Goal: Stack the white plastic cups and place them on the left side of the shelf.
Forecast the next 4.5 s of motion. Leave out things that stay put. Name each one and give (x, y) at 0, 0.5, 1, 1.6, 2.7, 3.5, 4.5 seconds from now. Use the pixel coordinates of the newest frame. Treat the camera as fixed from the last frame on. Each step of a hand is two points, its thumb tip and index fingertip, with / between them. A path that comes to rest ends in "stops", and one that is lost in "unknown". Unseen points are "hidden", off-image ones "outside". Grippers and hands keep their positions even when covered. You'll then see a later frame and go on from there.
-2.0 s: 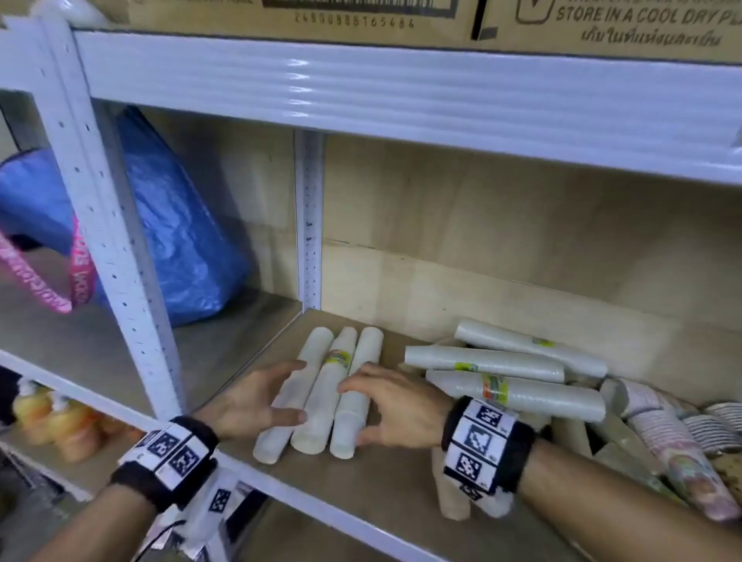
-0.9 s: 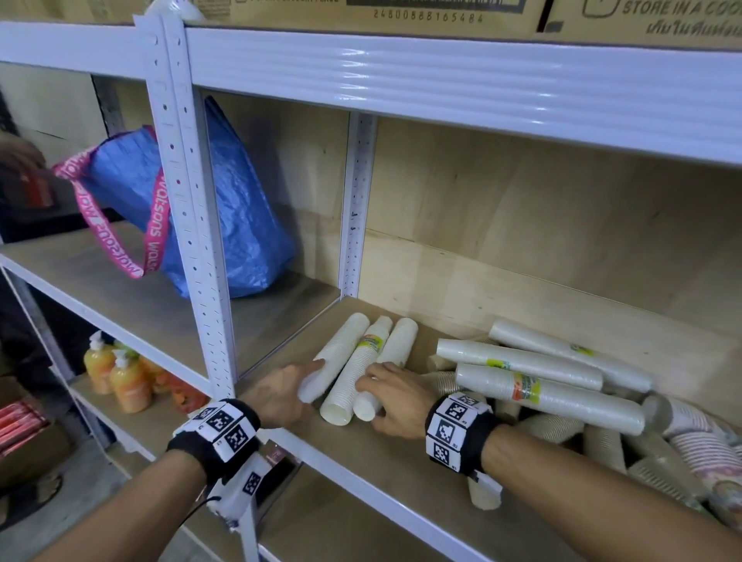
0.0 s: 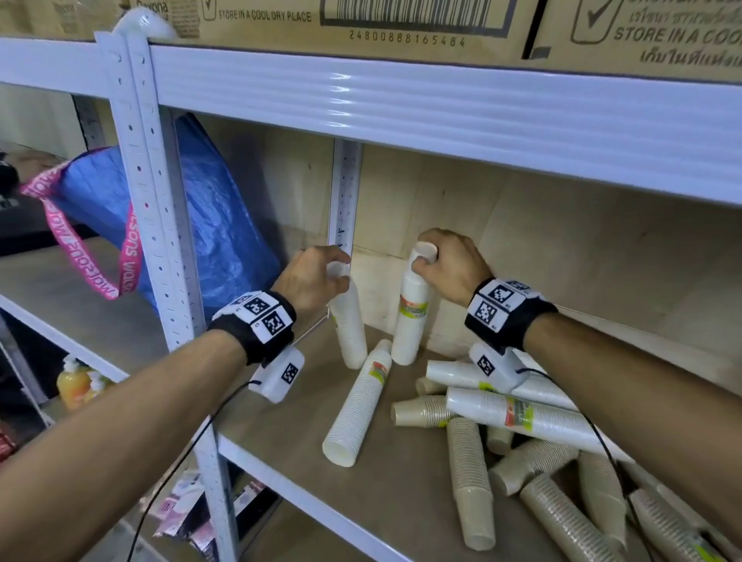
white plastic cup stack: (348, 317) (338, 282) (327, 289) (333, 282) (335, 277) (348, 302) (348, 302)
white plastic cup stack: (413, 306) (375, 269) (352, 283) (358, 284) (359, 285) (371, 306) (371, 306)
left hand: (344, 277)/(348, 261) (349, 234)/(349, 225) (349, 239)/(346, 232) (352, 243)/(345, 230) (358, 233)/(343, 213) (398, 353)/(386, 323) (383, 406)/(367, 364)
right hand: (418, 261)/(418, 252) (385, 225)/(387, 216) (360, 247)/(361, 242) (360, 248)/(366, 236) (360, 254)/(371, 224) (451, 386)/(454, 357) (482, 421)/(471, 385)

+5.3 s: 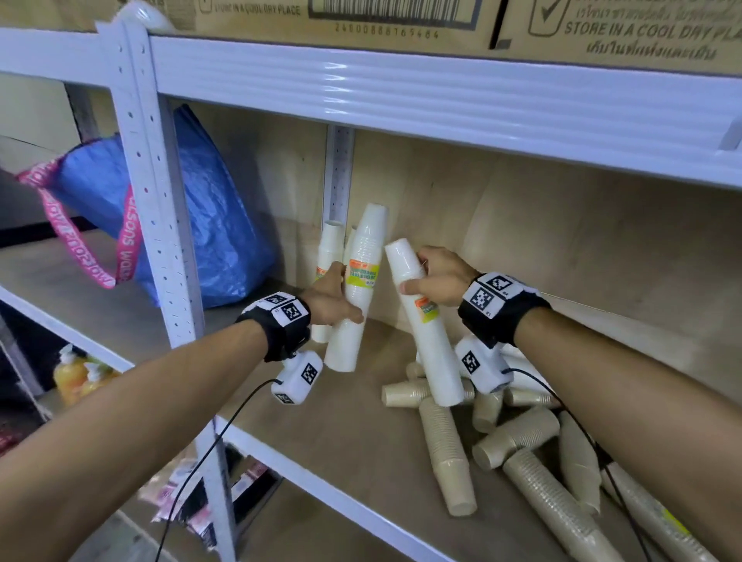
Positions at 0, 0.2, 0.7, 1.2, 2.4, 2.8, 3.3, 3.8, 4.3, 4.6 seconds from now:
white plastic cup stack: (357, 290) (342, 276) (324, 289) (319, 295) (321, 294) (320, 295) (325, 290) stops
white plastic cup stack: (424, 321) (403, 291) (359, 285) (346, 294) (346, 295) (348, 296) (354, 291) stops
white plastic cup stack: (551, 353) (551, 353) (551, 353) (551, 353) (551, 353) (551, 353) (551, 353) (551, 353) (551, 353) (544, 336)
left hand: (362, 319)/(351, 280) (350, 308)/(338, 267) (331, 318)/(322, 279) (325, 321)/(314, 289) (337, 296)/(323, 273) (332, 273)/(319, 247) (392, 185)/(378, 149) (478, 296)/(475, 269) (452, 362)/(458, 335) (441, 373)/(450, 348)
right hand: (400, 289)/(412, 272) (390, 256)/(404, 243) (358, 260)/(371, 245) (344, 273)/(355, 257) (343, 279)/(362, 265) (347, 271)/(371, 252) (439, 253)/(459, 236) (555, 315)/(575, 299) (577, 372)/(591, 347) (568, 373)/(583, 358)

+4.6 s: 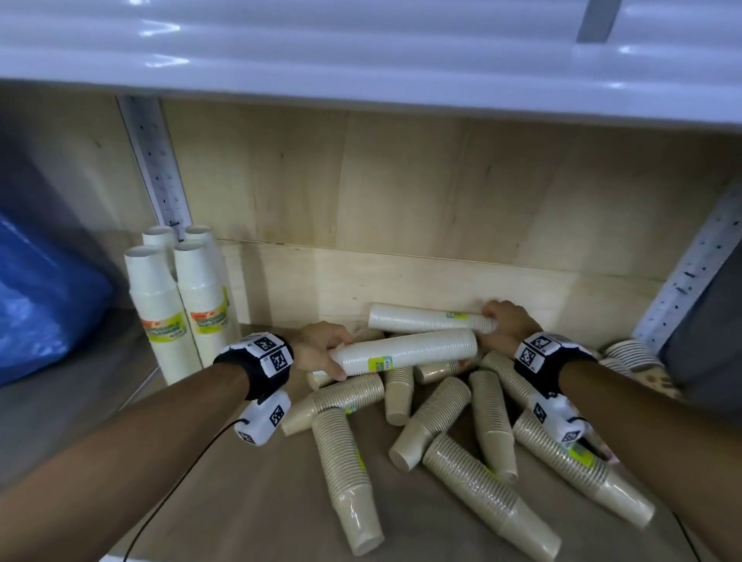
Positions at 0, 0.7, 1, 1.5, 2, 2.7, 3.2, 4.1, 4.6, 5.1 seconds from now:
white plastic cup stack: (394, 353) (402, 354) (410, 346) (354, 305) (199, 333) (94, 402) (87, 410) (90, 406) (85, 407) (77, 411)
white plastic cup stack: (432, 321) (438, 325) (438, 325) (432, 312) (289, 309) (156, 389) (151, 386) (156, 381) stops
left hand: (344, 377)/(350, 343) (347, 369)/(350, 345) (359, 337)/(357, 319) (344, 249)/(344, 221) (231, 228)/(227, 187) (141, 310)/(136, 265) (135, 290)/(139, 260) (148, 287)/(141, 269) stops
right hand: (471, 336)/(481, 315) (483, 339)/(482, 321) (487, 335)/(488, 307) (446, 271)/(434, 234) (330, 232)/(304, 196) (196, 313)/(169, 282) (181, 292)/(160, 260) (168, 284)/(155, 257) stops

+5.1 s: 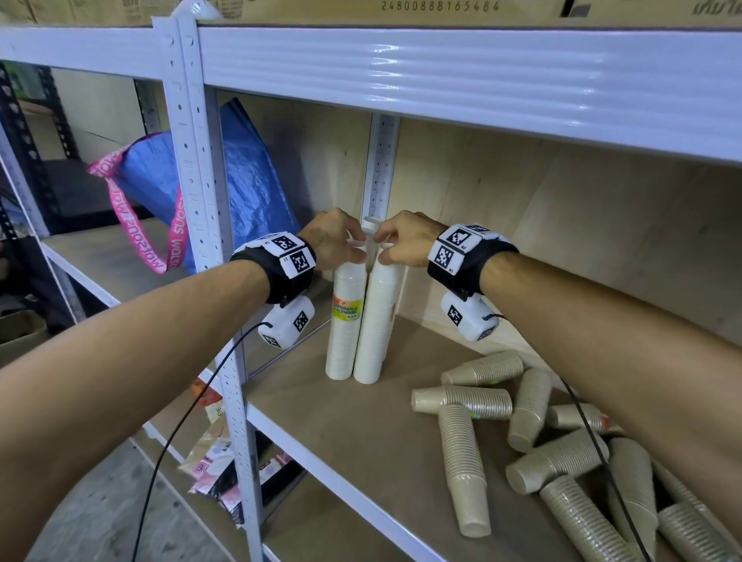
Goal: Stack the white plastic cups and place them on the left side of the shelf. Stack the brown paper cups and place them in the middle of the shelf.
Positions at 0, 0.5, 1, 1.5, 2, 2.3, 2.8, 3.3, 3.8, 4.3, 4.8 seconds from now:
white plastic cup stack: (345, 313) (345, 312) (342, 313) (342, 313) (340, 313) (340, 313) (343, 314) (344, 338) stops
left hand: (365, 254)/(363, 241) (366, 254)/(363, 243) (365, 255)/(362, 242) (366, 256)/(363, 243) (365, 257)/(362, 243) (366, 257)/(362, 244) (373, 256)/(368, 240) (460, 242)/(459, 209) (458, 372)/(470, 344) (431, 413)/(447, 390) (432, 414)/(446, 384)
right hand: (382, 258)/(376, 239) (382, 262)/(377, 242) (381, 264)/(379, 243) (379, 264)/(378, 244) (376, 262)/(378, 245) (373, 260)/(381, 247) (384, 252)/(390, 233) (454, 278)/(458, 270) (476, 395)/(485, 389) (443, 462)/(471, 431) (443, 480)/(472, 432)

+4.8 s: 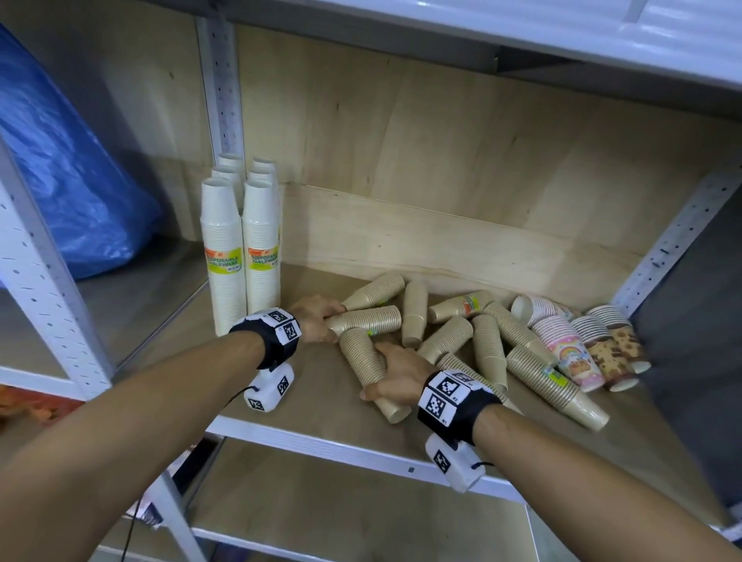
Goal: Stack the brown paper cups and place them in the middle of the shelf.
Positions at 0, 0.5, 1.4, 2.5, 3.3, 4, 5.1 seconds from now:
brown paper cup stack: (363, 322) (365, 304) (348, 233) (339, 245) (338, 246) (337, 243) (340, 236)
brown paper cup stack: (373, 373) (394, 343) (385, 236) (360, 252) stops
left hand: (337, 342)/(344, 313) (352, 294)/(357, 277) (345, 218)/(349, 201) (335, 236)/(332, 237) (336, 234)/(329, 229) stops
right hand: (359, 391)/(374, 345) (398, 340)/(403, 318) (383, 229)/(380, 206) (349, 235)/(358, 228) (351, 239)/(351, 229) (349, 238)/(358, 233) (348, 242)/(352, 230)

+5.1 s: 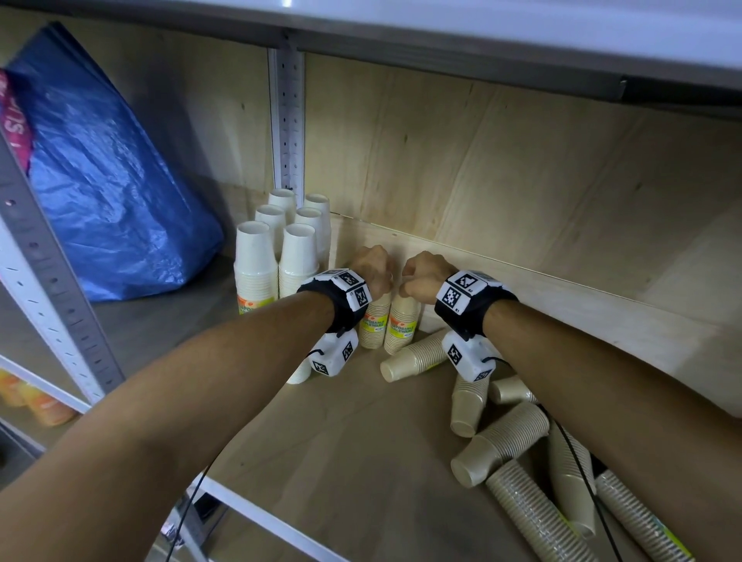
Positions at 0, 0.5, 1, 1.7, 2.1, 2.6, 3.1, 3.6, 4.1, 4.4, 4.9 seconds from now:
brown paper cup stack: (374, 316) (378, 342) stops
brown paper cup stack: (415, 357) (415, 357) (415, 357) (430, 353) (427, 352) (428, 353) (420, 348) (414, 346) (414, 358) stops
brown paper cup stack: (470, 401) (470, 401) (470, 401) (469, 399) (465, 396) (459, 389) (450, 366) stops
left hand: (388, 279)/(382, 276) (413, 271)/(404, 243) (420, 321)/(423, 290) (408, 377)/(408, 346) (400, 376)/(407, 341) (400, 376)/(409, 341) (408, 354)/(412, 332) (427, 319)/(438, 298) (438, 323)/(444, 302) (437, 320)/(433, 307) (435, 319)/(436, 300)
right hand: (400, 293)/(407, 278) (426, 302)/(433, 269) (467, 386)/(457, 338) (476, 431)/(457, 380) (453, 422)/(450, 379) (456, 428)/(433, 386) (448, 383)/(443, 356) (451, 339)/(458, 316) (449, 327)/(452, 315) stops

